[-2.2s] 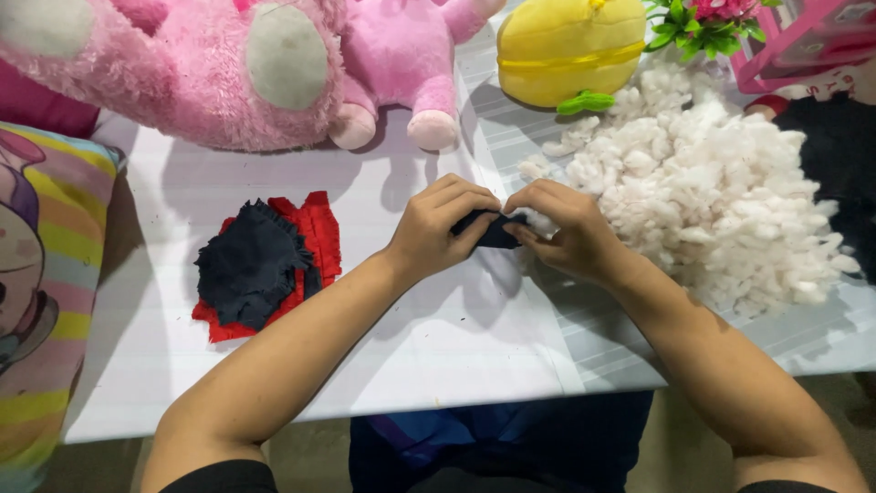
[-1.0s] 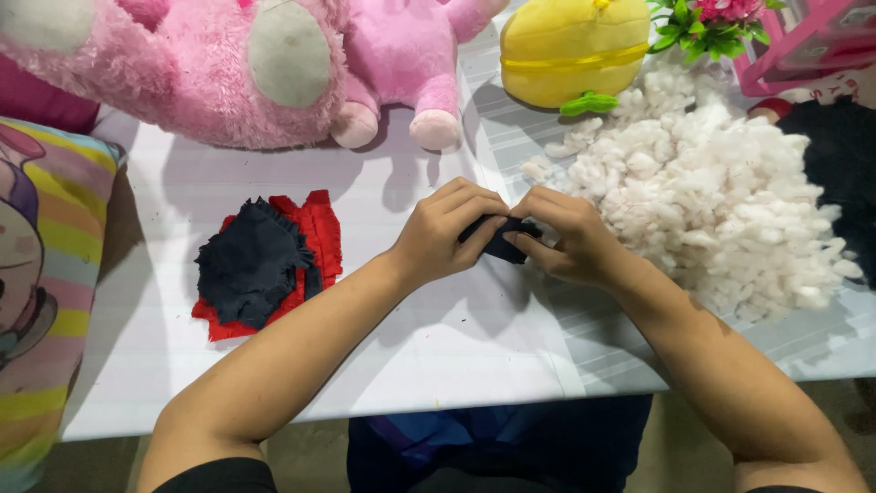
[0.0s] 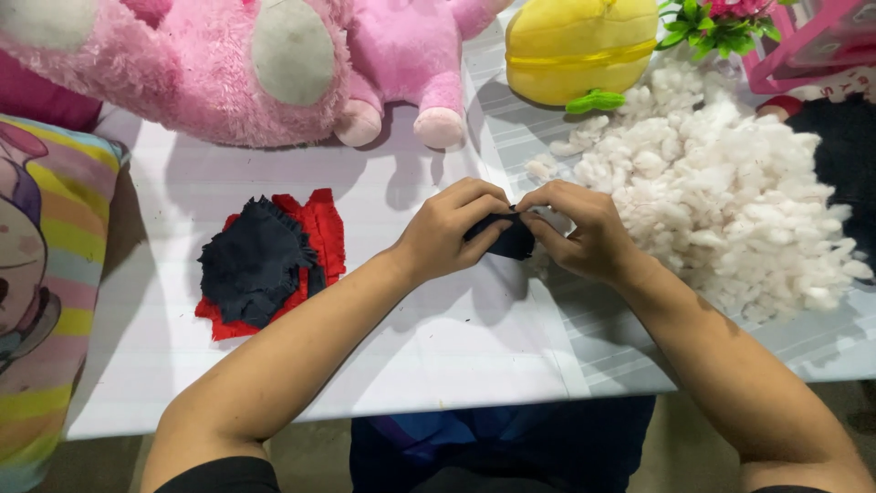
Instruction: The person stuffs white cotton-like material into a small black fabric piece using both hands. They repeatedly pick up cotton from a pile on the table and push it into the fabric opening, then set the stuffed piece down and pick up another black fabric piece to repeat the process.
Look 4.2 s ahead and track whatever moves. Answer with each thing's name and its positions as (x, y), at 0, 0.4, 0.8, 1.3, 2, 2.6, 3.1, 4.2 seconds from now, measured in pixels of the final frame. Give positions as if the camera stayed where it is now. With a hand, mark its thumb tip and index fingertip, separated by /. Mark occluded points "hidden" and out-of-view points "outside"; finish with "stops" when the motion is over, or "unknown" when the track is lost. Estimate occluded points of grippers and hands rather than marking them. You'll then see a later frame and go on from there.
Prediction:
small black fabric piece: (509, 234) (509, 233) (512, 235) (508, 227) (511, 216) (515, 217) (517, 226) (513, 233)
right hand: (528, 212)/(517, 210) (525, 207)/(514, 205) (529, 196)/(525, 195) (520, 209)/(516, 202) (548, 189)/(571, 204) (560, 179)/(550, 170) (529, 198)/(533, 198) (532, 215)/(513, 216)

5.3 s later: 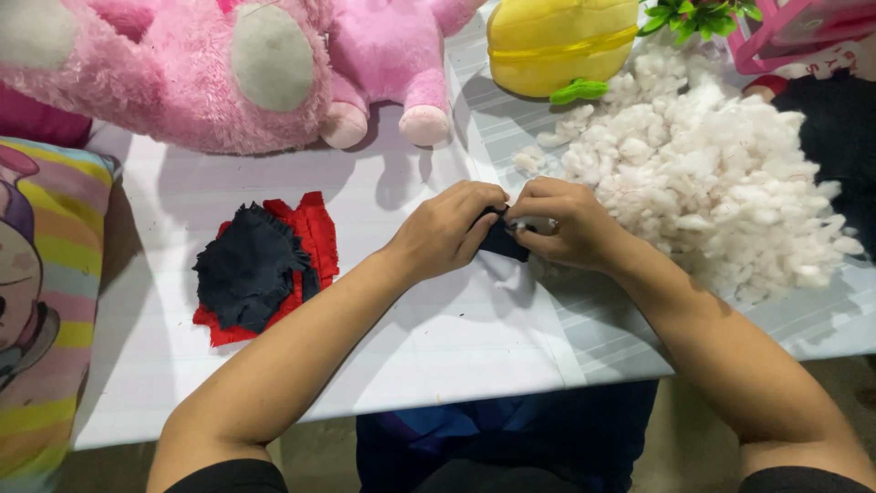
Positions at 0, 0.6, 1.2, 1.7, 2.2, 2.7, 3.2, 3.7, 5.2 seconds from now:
left hand: (494, 211)/(507, 204) (487, 204)/(493, 192) (490, 204)/(499, 193) (500, 213)/(506, 190) (492, 211)/(502, 204) (487, 213)/(494, 212) (484, 201)/(501, 196) (500, 217)/(510, 201) (499, 213)/(510, 209)
right hand: (514, 226)/(507, 224) (520, 204)/(505, 194) (515, 197)/(515, 195) (510, 205)/(510, 202) (506, 204)/(504, 207) (525, 197)/(520, 202) (517, 213)/(499, 208) (510, 214)/(499, 211) (517, 193)/(504, 202)

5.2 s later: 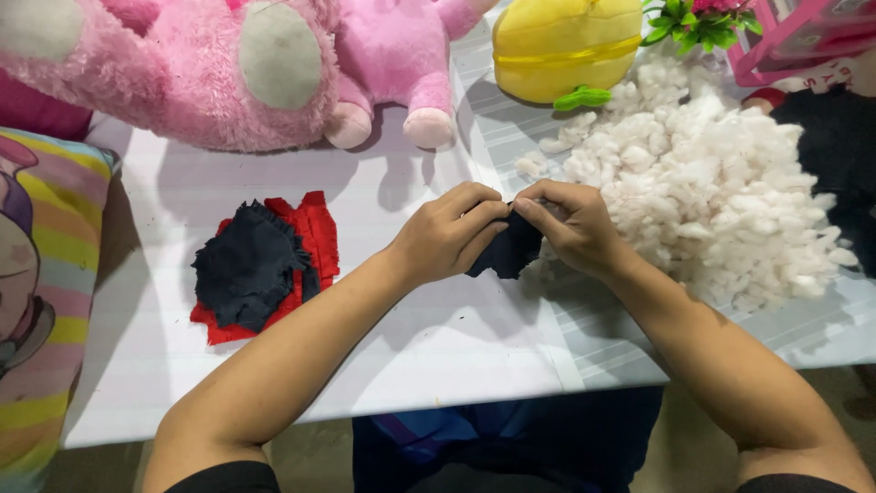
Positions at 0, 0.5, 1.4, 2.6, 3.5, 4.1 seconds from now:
small black fabric piece: (506, 246) (511, 247) (500, 224) (508, 215) (507, 224) (508, 223)
left hand: (502, 217)/(513, 213) (508, 218)/(501, 222) (510, 223)/(489, 221) (506, 224)/(500, 208) (503, 225)/(503, 221) (503, 220)/(508, 209)
right hand: (520, 198)/(507, 206) (534, 188)/(522, 184) (516, 206)/(514, 214) (530, 185)/(528, 186) (510, 204)/(510, 204) (515, 213)/(510, 210)

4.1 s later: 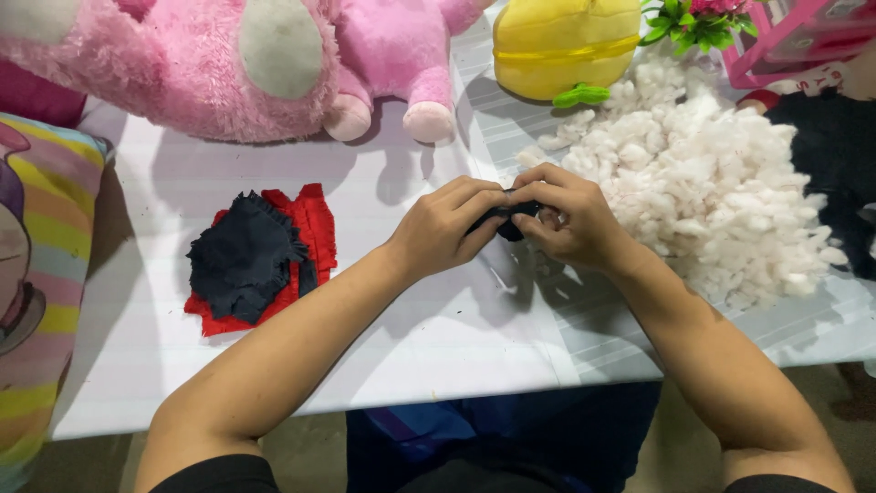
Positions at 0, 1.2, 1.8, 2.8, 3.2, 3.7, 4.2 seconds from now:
small black fabric piece: (509, 218) (508, 207) (499, 188) (499, 189) (499, 189) (498, 190) (495, 202)
left hand: (505, 214)/(510, 203) (504, 215)/(500, 208) (491, 193)/(485, 187) (491, 195)/(485, 188) (490, 194)/(484, 188) (490, 192)/(484, 189) (501, 210)/(492, 204)
right hand: (516, 208)/(512, 204) (554, 191)/(538, 188) (512, 226)/(510, 216) (523, 208)/(520, 199) (519, 208)/(522, 208) (524, 210)/(515, 207) (526, 188)/(523, 181)

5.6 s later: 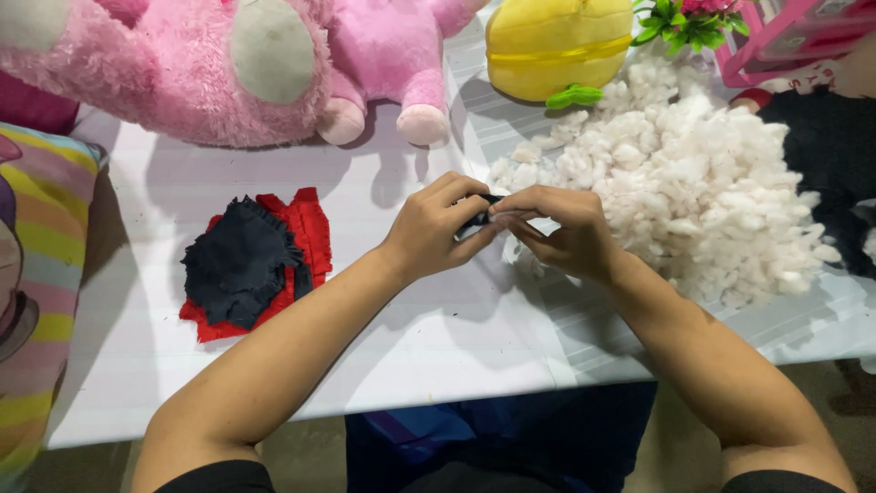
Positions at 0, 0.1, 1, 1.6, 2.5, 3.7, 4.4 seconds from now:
small black fabric piece: (482, 211) (483, 211) (486, 189) (488, 210) (500, 216) stops
left hand: (500, 221)/(484, 216) (499, 219)/(488, 217) (479, 201)/(475, 194) (494, 212)/(491, 216) (484, 214)/(500, 218) (486, 203)/(502, 198) (493, 198)/(491, 181)
right hand: (505, 211)/(494, 209) (504, 211)/(495, 209) (532, 178)/(545, 171) (505, 205)/(512, 209) (508, 200)/(516, 204) (500, 214)/(493, 203) (490, 220)/(495, 215)

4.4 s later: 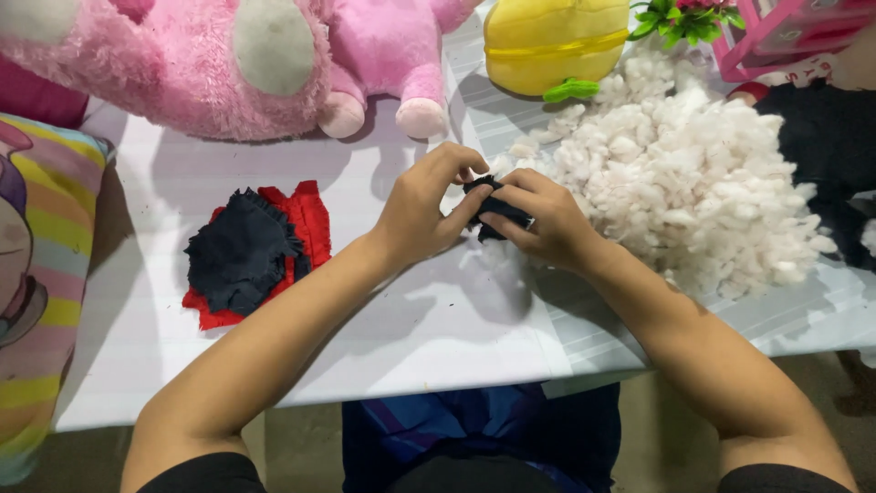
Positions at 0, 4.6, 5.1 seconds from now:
right hand: (486, 209)/(491, 204) (496, 200)/(503, 193) (497, 194)/(504, 188)

